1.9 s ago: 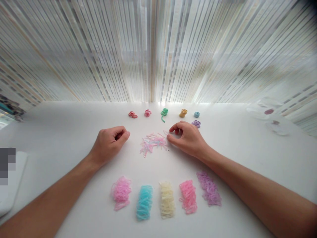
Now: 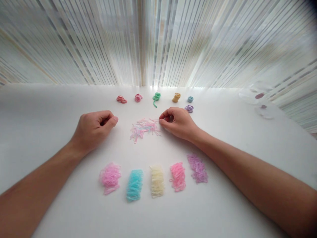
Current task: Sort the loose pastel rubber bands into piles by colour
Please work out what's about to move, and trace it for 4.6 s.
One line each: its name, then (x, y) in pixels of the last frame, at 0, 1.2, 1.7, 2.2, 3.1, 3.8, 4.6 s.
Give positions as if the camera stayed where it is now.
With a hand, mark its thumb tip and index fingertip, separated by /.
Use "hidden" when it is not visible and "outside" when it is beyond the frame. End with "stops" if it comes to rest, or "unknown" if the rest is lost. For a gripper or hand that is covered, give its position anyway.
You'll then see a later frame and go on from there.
pink rubber band: (157, 120) (162, 122) (182, 146) (185, 178) (183, 182) hidden hidden
right hand: (162, 121)/(160, 122) (166, 121)/(165, 123) (186, 146)/(188, 150) (191, 176)/(194, 182) (191, 179)/(192, 190) (185, 136)/(184, 139) (158, 123)/(156, 124)

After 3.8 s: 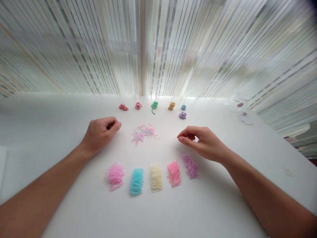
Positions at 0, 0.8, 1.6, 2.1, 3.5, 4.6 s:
right hand: (180, 139)/(179, 141) (156, 128)/(155, 129) (157, 123)/(157, 126) (160, 120)/(160, 123) (162, 123)/(162, 125) (161, 121)/(164, 126)

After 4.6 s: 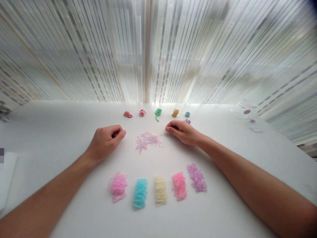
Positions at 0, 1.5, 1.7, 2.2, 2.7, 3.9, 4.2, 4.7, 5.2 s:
pink rubber band: (163, 133) (185, 184) (183, 186) (182, 186) (184, 185) hidden hidden hidden hidden
left hand: (125, 131)/(118, 140) (124, 131)/(118, 137) (124, 131)/(119, 137) (125, 130)/(120, 137) (124, 130)/(120, 137) (123, 130)/(120, 136) (122, 127)/(119, 135) (120, 127)/(118, 135) (123, 129)/(119, 139)
right hand: (165, 128)/(168, 133) (189, 182)/(194, 187) (187, 184)/(190, 189) (186, 184)/(187, 188) (189, 183)/(188, 187) (199, 132)/(199, 137) stops

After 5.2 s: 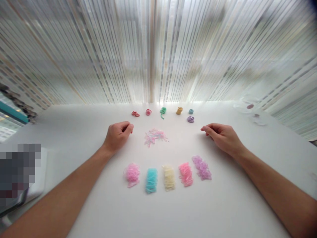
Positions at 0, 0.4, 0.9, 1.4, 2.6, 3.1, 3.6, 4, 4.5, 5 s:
pale yellow rubber band: hidden hidden hidden hidden (163, 138) (161, 140) (164, 153) (167, 166) (168, 169) (169, 170)
right hand: (202, 127)/(202, 132) (195, 131)/(195, 134) (160, 136)/(160, 132) (165, 128)/(163, 126) (167, 136)/(166, 138) (165, 138)/(164, 141) (168, 152)/(169, 154) (173, 165)/(171, 168) (174, 167)/(172, 171) (175, 169)/(173, 172)

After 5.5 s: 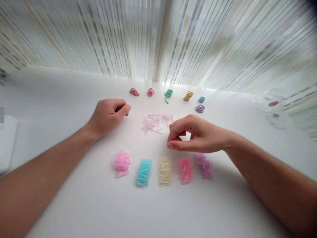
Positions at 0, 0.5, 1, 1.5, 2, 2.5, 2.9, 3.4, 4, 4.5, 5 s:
light blue rubber band: (158, 132) (158, 132) (158, 136) (164, 122) (164, 123) (164, 123) hidden hidden hidden hidden hidden
right hand: (170, 149)/(173, 152) (171, 118)/(172, 121) (163, 140)/(157, 139) (167, 125)/(162, 121) (168, 124)/(163, 119) (169, 122)/(167, 125) (170, 122)/(165, 121) (173, 119)/(166, 119) (174, 118)/(168, 118) (171, 114)/(166, 114) (170, 115)/(168, 117)

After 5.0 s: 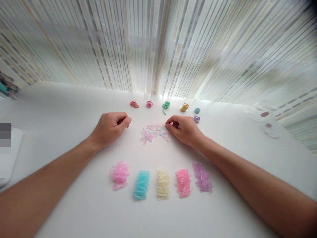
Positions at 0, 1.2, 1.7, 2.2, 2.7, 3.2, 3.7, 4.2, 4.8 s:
pale yellow rubber band: (164, 126) (166, 130) (165, 173) (163, 178) hidden hidden hidden hidden hidden
right hand: (168, 126)/(167, 127) (168, 128)/(171, 133) (173, 168)/(172, 177) (172, 173)/(170, 182) (174, 171)/(171, 180) (182, 121)/(180, 121) (173, 127)/(168, 127) (172, 126)/(167, 126) (173, 122)/(169, 121)

